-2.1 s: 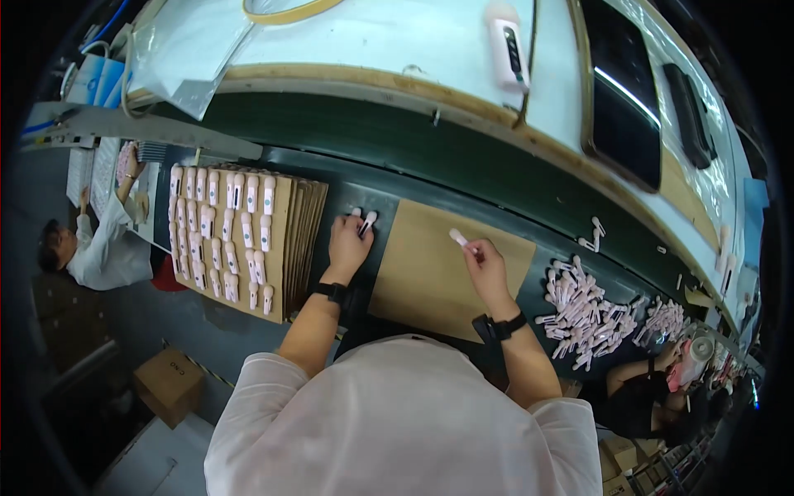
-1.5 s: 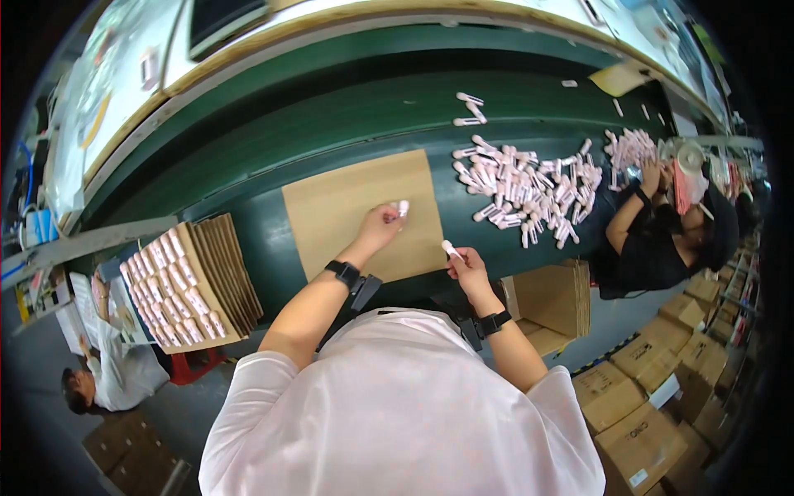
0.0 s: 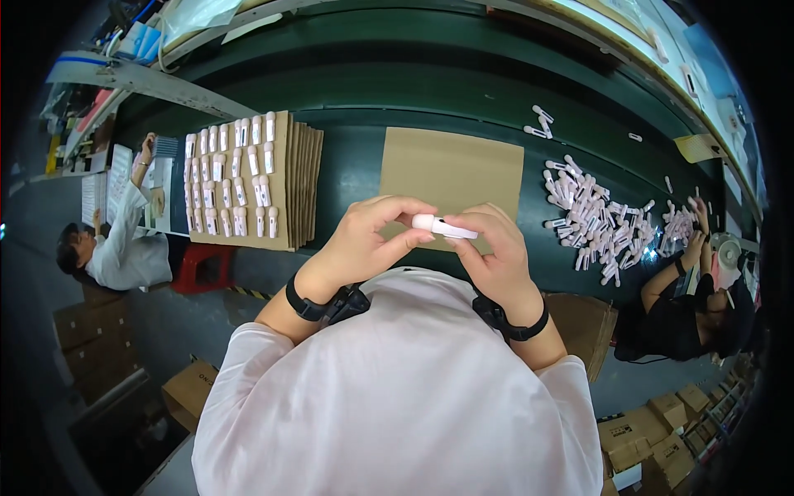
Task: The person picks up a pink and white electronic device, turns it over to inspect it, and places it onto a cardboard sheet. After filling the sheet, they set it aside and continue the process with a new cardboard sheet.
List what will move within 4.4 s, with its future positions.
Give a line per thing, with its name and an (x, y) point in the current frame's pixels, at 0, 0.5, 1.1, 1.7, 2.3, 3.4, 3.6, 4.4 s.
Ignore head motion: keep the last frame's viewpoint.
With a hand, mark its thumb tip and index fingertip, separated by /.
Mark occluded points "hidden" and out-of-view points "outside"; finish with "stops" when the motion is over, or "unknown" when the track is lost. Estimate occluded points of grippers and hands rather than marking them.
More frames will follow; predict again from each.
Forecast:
pink and white wand device: (444, 227) (394, 236) (404, 217) (409, 174) (400, 147) (397, 138) stops
pink and white wand device: (545, 126) (545, 126) (545, 126) (545, 126) (545, 126) (472, 106) (469, 107) (414, 134)
left hand: (424, 237)/(429, 213) (404, 239)/(411, 221) (415, 216)/(415, 197) (420, 191)/(422, 190) (408, 194)/(405, 192) (401, 177)/(400, 179) (393, 156)/(393, 157) (411, 151)/(411, 135)
right hand: (451, 239)/(453, 218) (434, 247)/(439, 224) (432, 229)/(440, 214) (425, 182)/(428, 166) (408, 149)/(412, 144) (476, 102)/(479, 101) (472, 103)/(475, 100) (429, 157)/(427, 140)

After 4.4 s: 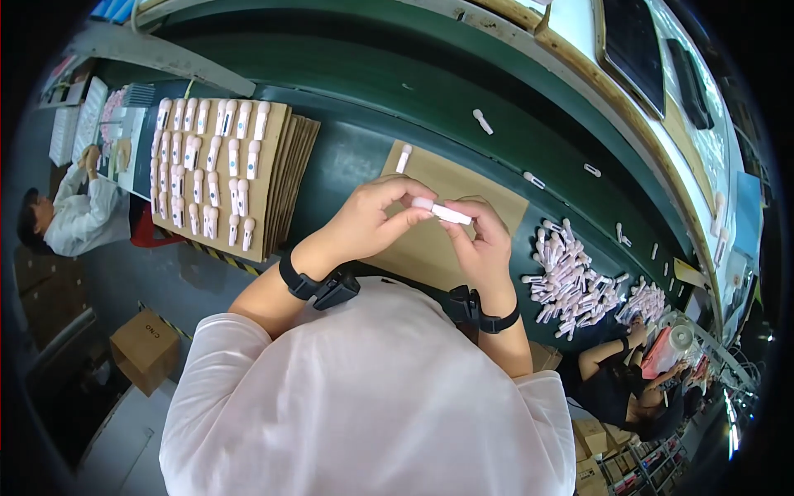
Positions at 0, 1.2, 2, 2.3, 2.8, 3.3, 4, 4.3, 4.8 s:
pink and white wand device: (442, 211) (410, 223) (419, 163) stops
pink and white wand device: (483, 122) (483, 122) (483, 122) (483, 122) (409, 80) (441, 142) (445, 219) (452, 221) (442, 206)
left hand: (428, 218)/(433, 197) (412, 193)/(434, 202) (390, 155)/(388, 150) (394, 122)/(394, 116) (396, 96)/(398, 88) (420, 161)/(421, 153) (421, 211)/(427, 197) (422, 211)/(428, 199) (422, 200)/(426, 179)
right hand: (442, 221)/(447, 203) (439, 208)/(445, 188) (422, 162)/(426, 156) (423, 161)/(427, 155) (433, 165)/(439, 154) (439, 171)/(449, 152) (433, 216)/(441, 203) (441, 217)/(448, 204) (435, 203)/(441, 188)

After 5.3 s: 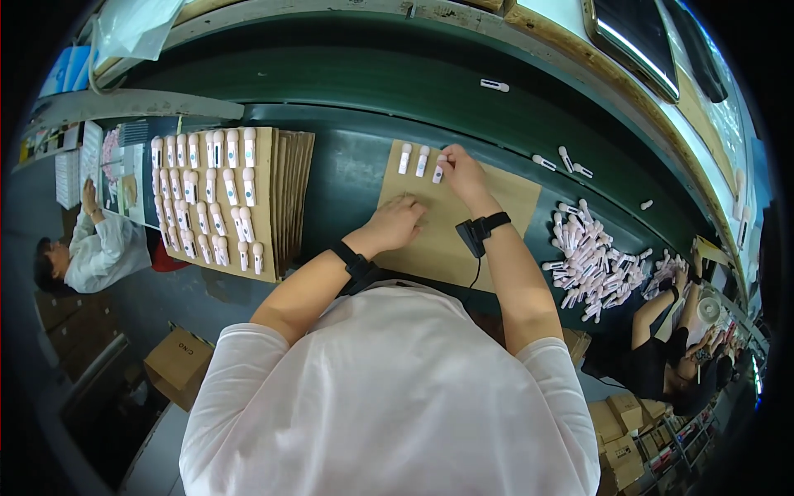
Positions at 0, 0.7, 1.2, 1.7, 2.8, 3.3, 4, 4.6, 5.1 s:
pink and white wand device: (494, 84) (494, 84) (473, 126) (448, 175) (458, 280) (453, 259) (457, 183) (458, 170) (457, 171)
left hand: (415, 229)/(422, 212) (413, 228)/(420, 211) (414, 227)/(419, 211) (424, 187)/(427, 166) (431, 258)/(442, 242) (430, 236)/(432, 217) (425, 223)/(422, 213) (409, 199)/(407, 192) (409, 131)/(408, 125)
right hand: (440, 162)/(444, 155) (454, 135)/(460, 124) (460, 91)/(464, 80) (449, 187)/(448, 169) (451, 259)/(461, 242) (452, 249)/(462, 233) (459, 176)/(462, 169) (458, 161)/(462, 158) (464, 151)/(470, 142)

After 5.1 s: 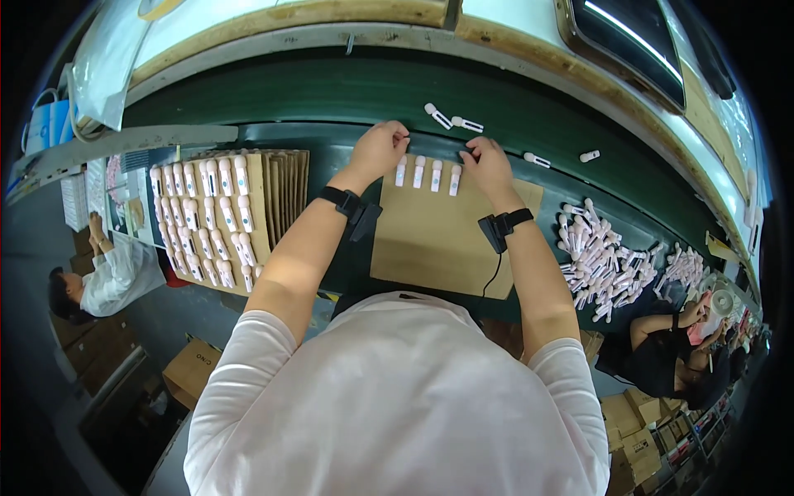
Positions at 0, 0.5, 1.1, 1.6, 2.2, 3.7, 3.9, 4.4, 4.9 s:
pink and white wand device: (438, 117) (431, 110) (454, 187) (458, 388) (454, 388) (447, 285) (454, 255) (475, 186) (472, 181)
pink and white wand device: (466, 124) (474, 114) (536, 246) outside outside outside (497, 389) (493, 197) (489, 184)
left hand: (404, 142)/(402, 136) (406, 117)/(405, 112) (417, 167)/(419, 170) (427, 260)/(435, 248) (433, 281)/(439, 261) (429, 250)/(447, 251) (436, 239)/(448, 238) (416, 236)/(414, 229) (416, 229)/(413, 222)
right hand: (463, 158)/(469, 148) (464, 132)/(466, 121) (475, 209)/(481, 193) (454, 269)/(456, 252) (455, 283)/(463, 267) (457, 242)/(457, 226) (462, 228)/(460, 213) (478, 176)/(480, 169) (476, 170)/(476, 165)

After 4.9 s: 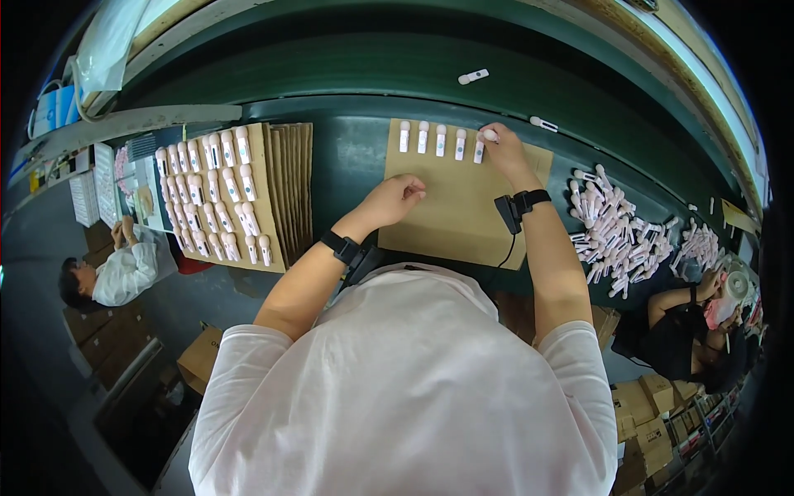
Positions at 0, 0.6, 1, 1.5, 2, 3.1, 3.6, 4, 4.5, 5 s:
pink and white wand device: (490, 135) (456, 174) (457, 201) (450, 210) (445, 215) (453, 220) (471, 189) (499, 149) stops
pink and white wand device: (473, 77) (473, 77) (473, 77) (473, 77) (473, 77) (473, 77) (473, 77) (473, 77) (336, 55) (349, 56)
left hand: (422, 196)/(420, 189) (445, 184)/(449, 161) (435, 205)/(437, 184) (434, 220)/(434, 201) (436, 230)/(440, 213) (439, 230)/(441, 215) (433, 195)/(433, 179) (367, 137)/(367, 131) (343, 83)/(336, 77) (350, 77)/(342, 73)
right hand: (483, 137)/(483, 133) (460, 179)/(461, 166) (451, 210)/(457, 192) (458, 222)/(459, 206) (456, 229)/(461, 208) (455, 228)/(461, 217) (468, 199)/(475, 192) (492, 154)/(505, 157) (497, 156)/(511, 158) (501, 177)/(509, 171)

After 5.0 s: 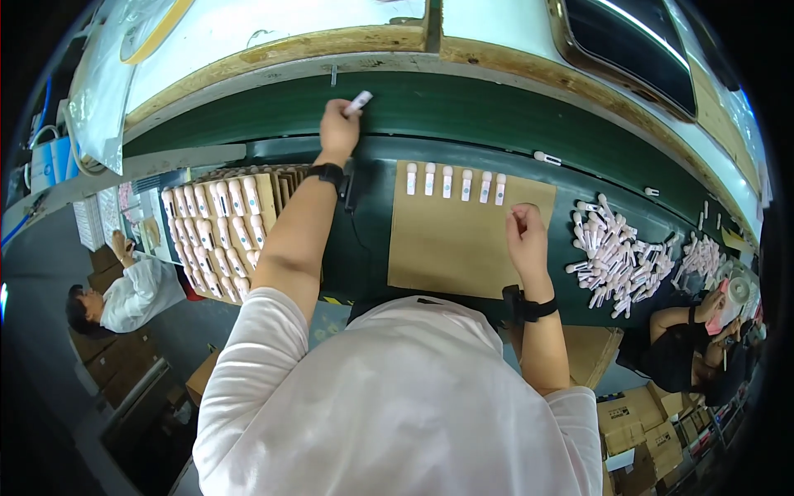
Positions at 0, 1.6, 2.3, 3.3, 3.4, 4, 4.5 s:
pink and white wand device: (357, 104) (475, 380) (523, 202) (516, 193) stops
pink and white wand device: (547, 157) (547, 157) (547, 157) (545, 157) (545, 155) (486, 275) (472, 331)
left hand: (354, 112)/(346, 107) (448, 286)/(451, 268) (431, 242)/(432, 226) (415, 220)/(416, 208) unknown
right hand: (507, 216)/(514, 209) (471, 291)/(477, 274) (513, 198)/(522, 198) (545, 158)/(549, 150) (546, 157)/(550, 150) (484, 260)/(492, 247) (471, 301)/(477, 286)

